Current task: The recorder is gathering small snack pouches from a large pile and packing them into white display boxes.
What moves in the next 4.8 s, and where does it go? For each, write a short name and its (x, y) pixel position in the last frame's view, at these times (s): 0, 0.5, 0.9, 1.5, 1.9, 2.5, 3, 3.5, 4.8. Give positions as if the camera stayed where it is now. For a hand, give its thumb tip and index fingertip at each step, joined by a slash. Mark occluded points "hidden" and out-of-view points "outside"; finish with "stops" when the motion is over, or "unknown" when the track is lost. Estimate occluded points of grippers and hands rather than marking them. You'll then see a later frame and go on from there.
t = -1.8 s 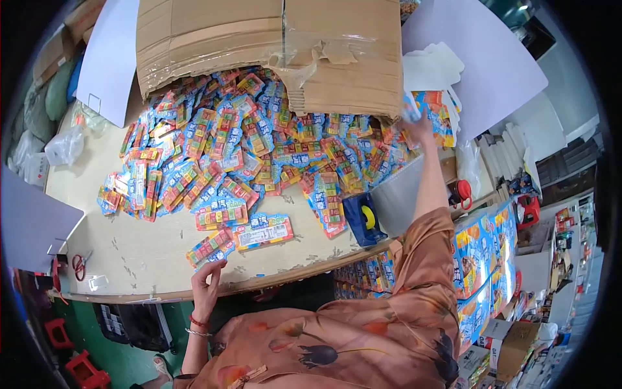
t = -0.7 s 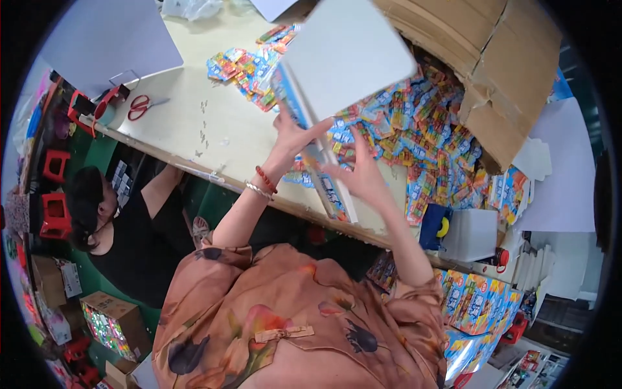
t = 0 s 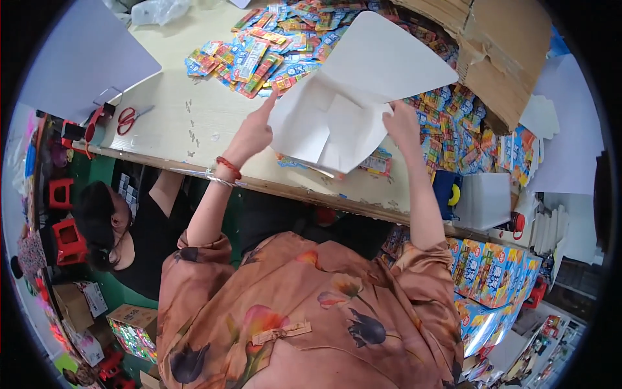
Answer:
white display box with colorful printed exterior: (328, 124) (326, 129) (326, 134) (325, 132) (218, 140) (250, 114) (250, 114) (250, 114) (260, 114)
clear ribbed plastic tray insert: (484, 199) (484, 199) (484, 199) (485, 195) (482, 199) (504, 202) (326, 165) (247, 92) (262, 119)
left hand: (264, 128)/(273, 87) (310, 162)/(317, 134) (308, 175)/(323, 148) (275, 118)/(266, 110) (176, 144)/(173, 143) (201, 117)/(187, 102) (302, 164)/(276, 97) (233, 93)/(220, 81) (243, 110)/(214, 88)
right hand: (387, 112)/(390, 106) (362, 123)/(351, 111) (327, 121)/(322, 116) (477, 199)/(483, 199) (483, 207)/(483, 206) (514, 212)/(515, 214) (382, 142)/(385, 130) (395, 143)/(402, 126) (373, 128)/(372, 118)

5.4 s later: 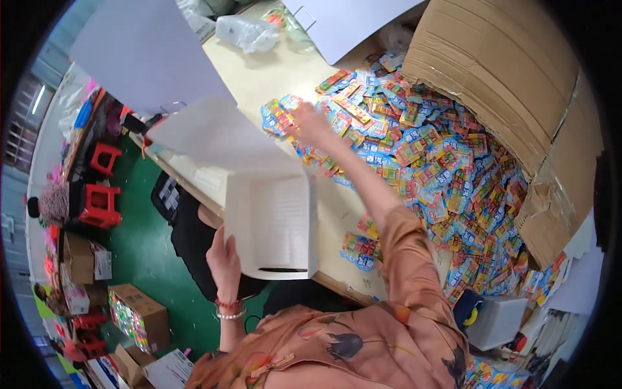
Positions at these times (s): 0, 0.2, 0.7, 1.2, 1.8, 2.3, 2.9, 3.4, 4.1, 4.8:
white display box with colorful printed exterior: (272, 222) (272, 228) (273, 209) (301, 189) (300, 196) stops
clear ribbed plastic tray insert: (279, 226) (278, 234) (277, 214) (304, 197) (304, 205) stops
stack of colorful snack pouches: hidden hidden hidden hidden hidden hidden (379, 172) (382, 167) (431, 156) (429, 182)
left hand: (233, 237)/(228, 222) (231, 244)/(228, 230) (231, 219)/(229, 207) (264, 190)/(260, 175) (380, 268)/(387, 222) (378, 247)/(375, 201) (365, 188)/(351, 175) (378, 178)/(344, 167) (384, 170)/(346, 148) (374, 187)/(348, 158)
right hand: (286, 130)/(291, 111) (263, 134)/(261, 113) (312, 140)/(315, 123) (348, 182)/(346, 163) (443, 226)/(461, 217) (429, 229)/(446, 218) (424, 209)/(440, 202) (402, 160)/(413, 151) (439, 161)/(438, 153) (447, 179)/(445, 170)

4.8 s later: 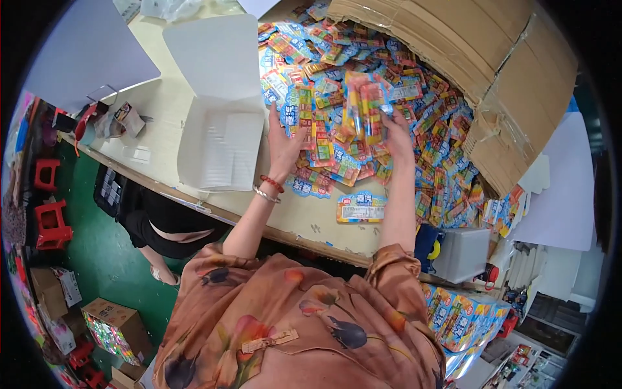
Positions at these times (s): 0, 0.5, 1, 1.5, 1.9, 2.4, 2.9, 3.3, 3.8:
stack of colorful snack pouches: (362, 115) (333, 170) (321, 197) (317, 215) (323, 222) (318, 223) (306, 226) (299, 229) (313, 218)
left hand: (303, 127)/(273, 104) (296, 176)/(299, 142) (295, 184)/(287, 148) (297, 240)/(315, 229) (306, 237)/(299, 189) (305, 231)/(306, 201) (294, 231)/(295, 213) (283, 233)/(287, 212) (298, 227)/(303, 201)
right hand: (381, 112)/(378, 104) (363, 174)/(359, 168) (347, 209)/(342, 200) (330, 223)/(331, 196) (342, 232)/(359, 197) (355, 233)/(340, 215) (335, 182)/(337, 158) (365, 193)/(362, 192) (320, 153)/(300, 141)

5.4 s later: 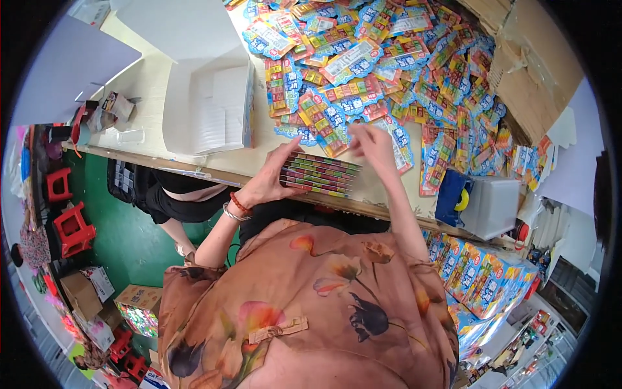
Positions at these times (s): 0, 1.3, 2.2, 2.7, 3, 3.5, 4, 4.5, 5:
stack of colorful snack pouches: (319, 175) (336, 171) (315, 165) (320, 167) (329, 167) (337, 172) stops
left hand: (303, 192)/(301, 139) (314, 199)/(312, 146) (302, 191)/(291, 136) (303, 191)/(296, 132) (315, 193)/(296, 116) (318, 193)/(304, 122) (315, 192)/(305, 124) (315, 193)/(305, 125) (316, 192)/(310, 126)
right hand: (349, 134)/(348, 135) (387, 138)/(392, 124) (289, 88)/(301, 96) (356, 138)/(351, 134) (360, 147)/(347, 139) (390, 176)/(381, 141) (372, 178)/(372, 145) (364, 171)/(372, 150) (367, 175)/(376, 152)

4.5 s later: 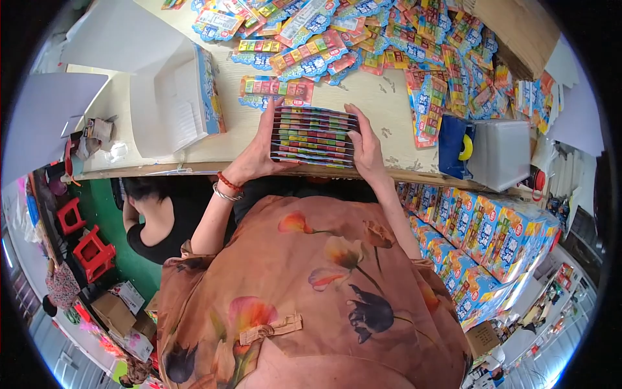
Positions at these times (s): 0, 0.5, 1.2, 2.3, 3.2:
white display box with colorful printed exterior: (177, 105) (177, 105) (177, 105) (176, 89) (200, 76)
stack of colorful snack pouches: (314, 137) (314, 140) (316, 144) (166, 113) (203, 94)
left hand: (299, 165)/(269, 96) (299, 163)/(277, 96) (299, 165)/(289, 116) (166, 144)/(136, 104) (199, 130)/(181, 75)
right hand: (348, 131)/(352, 107) (352, 135)/(356, 109) (353, 135)/(356, 111) (217, 111)/(221, 66) (224, 93)/(227, 89)

